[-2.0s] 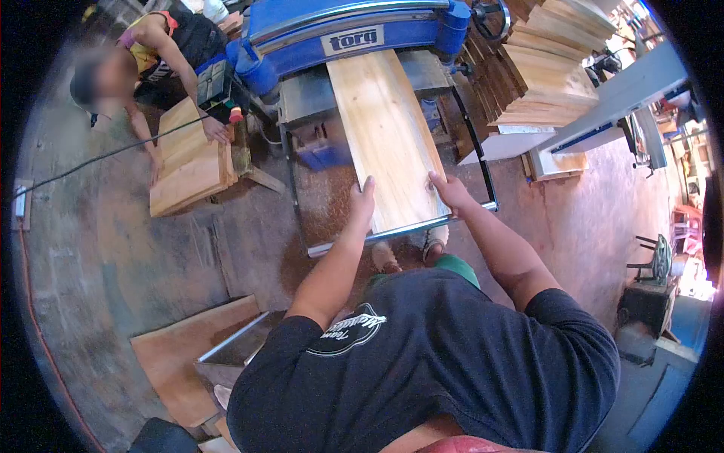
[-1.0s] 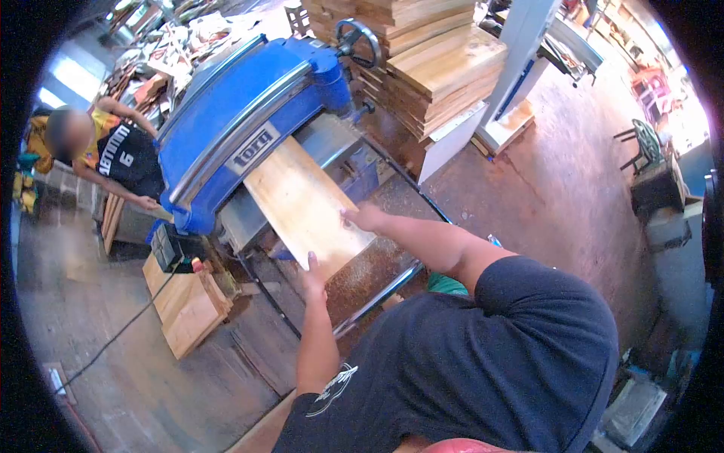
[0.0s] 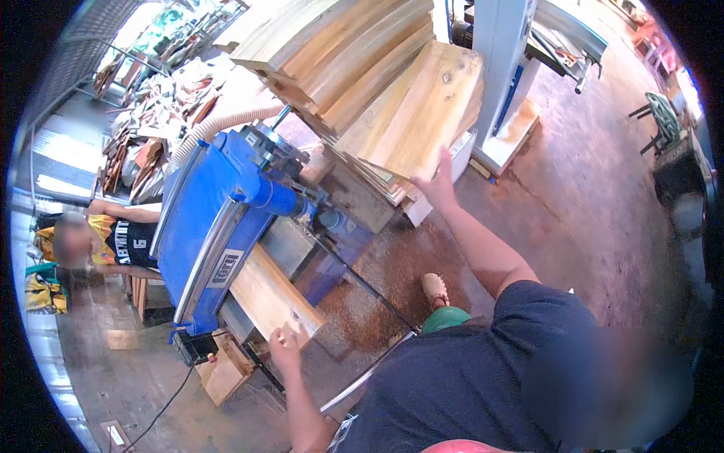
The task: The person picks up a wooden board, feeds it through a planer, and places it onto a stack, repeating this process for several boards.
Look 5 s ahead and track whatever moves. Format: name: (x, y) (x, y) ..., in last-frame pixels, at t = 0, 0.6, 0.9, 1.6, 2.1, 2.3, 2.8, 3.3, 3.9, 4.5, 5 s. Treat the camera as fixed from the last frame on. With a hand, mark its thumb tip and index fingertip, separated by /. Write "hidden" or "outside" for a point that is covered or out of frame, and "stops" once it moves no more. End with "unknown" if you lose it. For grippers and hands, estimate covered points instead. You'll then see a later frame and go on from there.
pale wooden board: (271, 294) (251, 287) (251, 287) (251, 287) (251, 287) (251, 287) (251, 287) (251, 287) (251, 287) hidden hidden
wooden board with dark knots: (421, 110) (429, 206) (423, 234) (345, 306) (338, 340) (341, 335) (368, 308) (324, 346) (315, 338) (299, 324) (291, 321)
left hand: (292, 335)/(278, 329) (400, 221)/(404, 228) (403, 255)/(399, 255) (349, 398)/(336, 375) (260, 351)/(264, 337) (248, 335)/(255, 320) (357, 354)/(352, 341) (300, 378)/(311, 368) (311, 379)/(311, 373) (305, 369)/(303, 362) (296, 359)/(298, 355)
right hand: (412, 176)/(436, 144) (451, 282)/(455, 266) (455, 285)/(451, 284) (360, 350)/(361, 334) (344, 392)/(346, 377) (355, 386)/(360, 371) (366, 329)/(373, 319) (327, 385)/(318, 361) (336, 352)/(345, 351) (327, 342)/(335, 337) (324, 350)/(338, 347)

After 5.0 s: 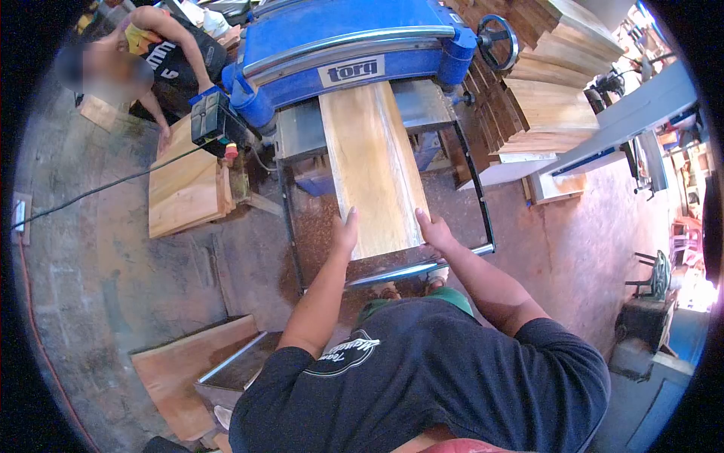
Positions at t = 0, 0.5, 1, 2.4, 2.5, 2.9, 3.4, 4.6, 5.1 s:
wooden board with dark knots: (373, 168) (370, 160) (368, 151) (363, 119) stops
wooden board with notched end: (551, 108) (551, 108) (551, 108) (572, 159) (568, 166) (545, 181) (505, 180) (445, 209) (437, 208)
left hand: (355, 209)/(348, 209) (355, 193)/(345, 196) (351, 179)/(338, 182) (523, 155)/(513, 155) (538, 170)/(527, 170) (524, 204)/(517, 181) (446, 281)/(442, 254) (423, 261)/(414, 239) (400, 294)/(397, 273)
right hand: (417, 210)/(418, 221) (415, 192)/(413, 206) (409, 179)/(411, 191) (557, 212)/(553, 205) (555, 222)/(549, 217) (547, 202)/(531, 207) (522, 222)/(517, 217) (474, 220)/(479, 229) (469, 210)/(467, 218)

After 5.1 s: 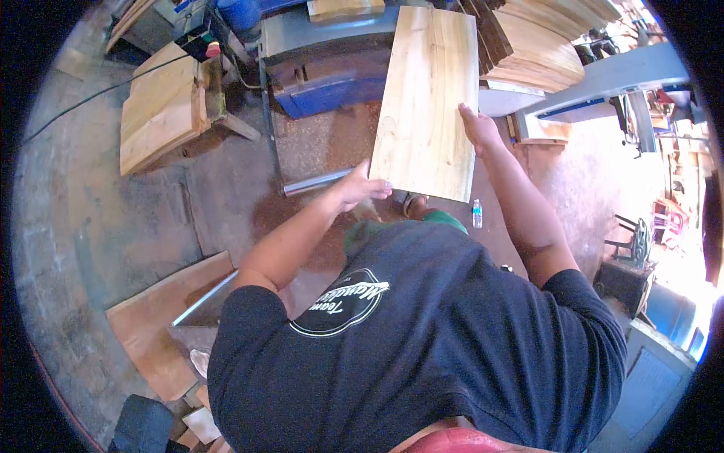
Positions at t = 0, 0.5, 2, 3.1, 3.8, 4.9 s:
wooden board with notched end: (429, 102) (385, 84) (354, 61) (347, 52) (345, 37) (336, 17)
smooth light wooden board: (537, 48) (537, 48) (537, 48) (537, 48) (547, 46) (563, 88)
left hand: (390, 184)/(386, 165) (357, 84)/(384, 91) (344, 105)/(333, 111) (335, 73)/(321, 82) (387, 72)/(354, 56) (516, 52)/(501, 52)
right hand: (462, 107)/(459, 119) (391, 107)/(395, 94) (393, 83)/(391, 96) (444, 113)/(442, 119) (507, 45)/(504, 58) (546, 131)/(539, 126)

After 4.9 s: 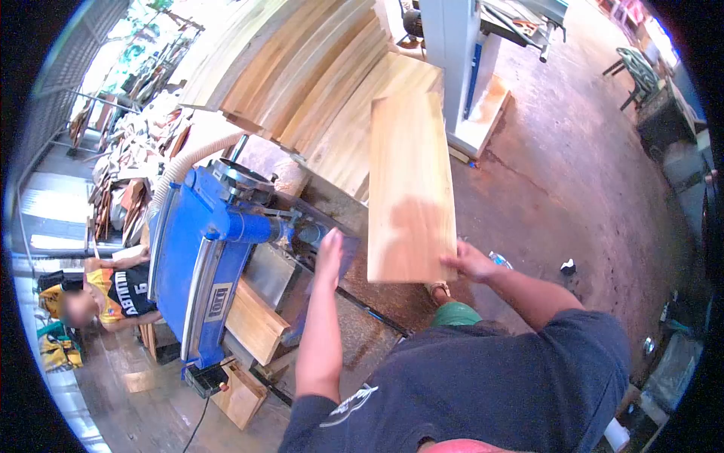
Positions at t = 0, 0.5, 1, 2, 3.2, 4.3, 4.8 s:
smooth light wooden board: (412, 187) (415, 233) (283, 385) (266, 444) (254, 434) (288, 350) (283, 325)
left hand: (337, 233)/(336, 229) (386, 261)/(379, 258) (206, 357)/(212, 337) (238, 413)/(233, 415) (245, 407)/(242, 405) (319, 384)/(315, 375) (302, 361)/(297, 355)
right hand: (441, 260)/(435, 250) (442, 243)/(437, 238) (332, 366)/(327, 344) (340, 435)/(312, 433) (349, 440)/(310, 436) (319, 343)/(332, 343) (308, 320)/(325, 316)

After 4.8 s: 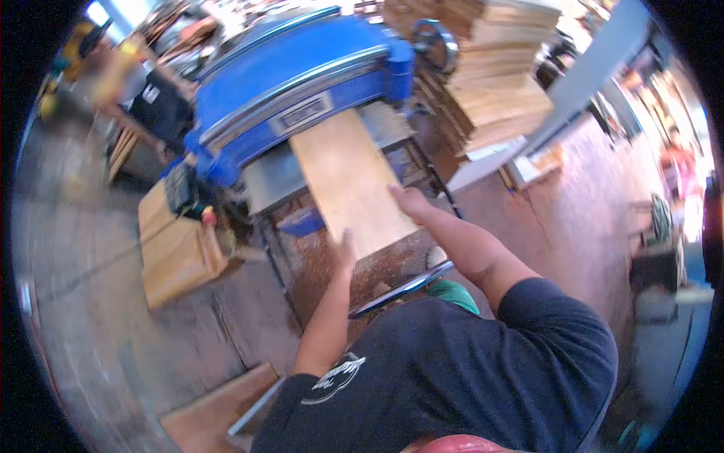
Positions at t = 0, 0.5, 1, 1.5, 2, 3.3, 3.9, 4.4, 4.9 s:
smooth light wooden board: (351, 181) (349, 172) (350, 161) (346, 155) (323, 140) stops
streaked wooden board: (498, 102) (498, 102) (507, 99) (512, 111) (508, 174) (405, 214) (402, 214) (412, 205) (353, 241)
left hand: (349, 229)/(338, 223) (357, 214)/(343, 191) (398, 196)/(381, 166) (393, 180)/(376, 153) (502, 150)/(492, 154) (377, 312)/(371, 296) (342, 118)/(341, 112) (387, 228)/(375, 212) (319, 219)/(330, 211)
right hand: (390, 187)/(396, 199) (456, 151)/(471, 143) (478, 129)/(482, 114) (506, 134)/(505, 136) (521, 226)/(519, 224) (443, 220)/(432, 220) (448, 250)/(439, 233) (429, 204)/(437, 200) (356, 280)/(353, 243)

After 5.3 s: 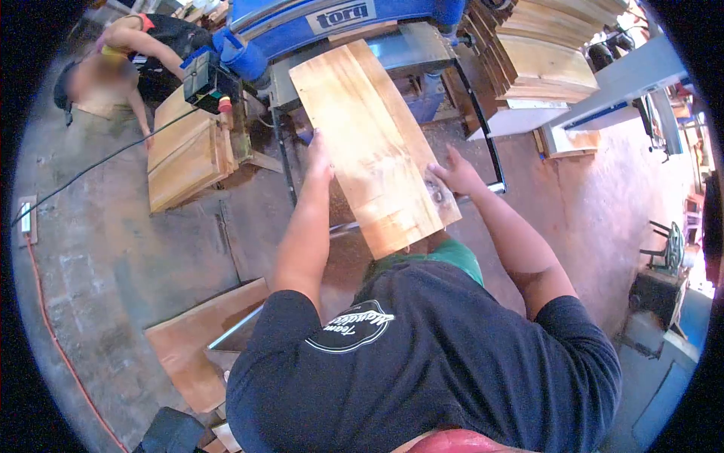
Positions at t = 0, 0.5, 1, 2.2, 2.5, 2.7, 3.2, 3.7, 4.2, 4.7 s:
streaked wooden board: (371, 147) (373, 150) (377, 109) (371, 83) (374, 74) (383, 64) (389, 56) (380, 55) (399, 40) (399, 40)
wooden board with small knot: (546, 61) (546, 61) (546, 61) (546, 61) (546, 61) (546, 61) (546, 65) (550, 71) (551, 102) (524, 129)
left hand: (319, 128)/(333, 129) (370, 204)/(362, 193) (369, 168)/(366, 162) (357, 126)/(333, 118) (356, 120)/(337, 103) (386, 125)/(355, 102) (410, 125)/(365, 98) (400, 114)/(357, 87) (512, 92)/(500, 75) (513, 120)/(495, 113)
right hand: (433, 164)/(447, 151) (435, 163)/(431, 179) (436, 129)/(431, 149) (452, 156)/(456, 163) (521, 120)/(516, 125) (517, 106)/(515, 111) (517, 78)/(536, 70) (534, 80)/(546, 94) (558, 140)/(550, 138) (540, 191)/(531, 187)

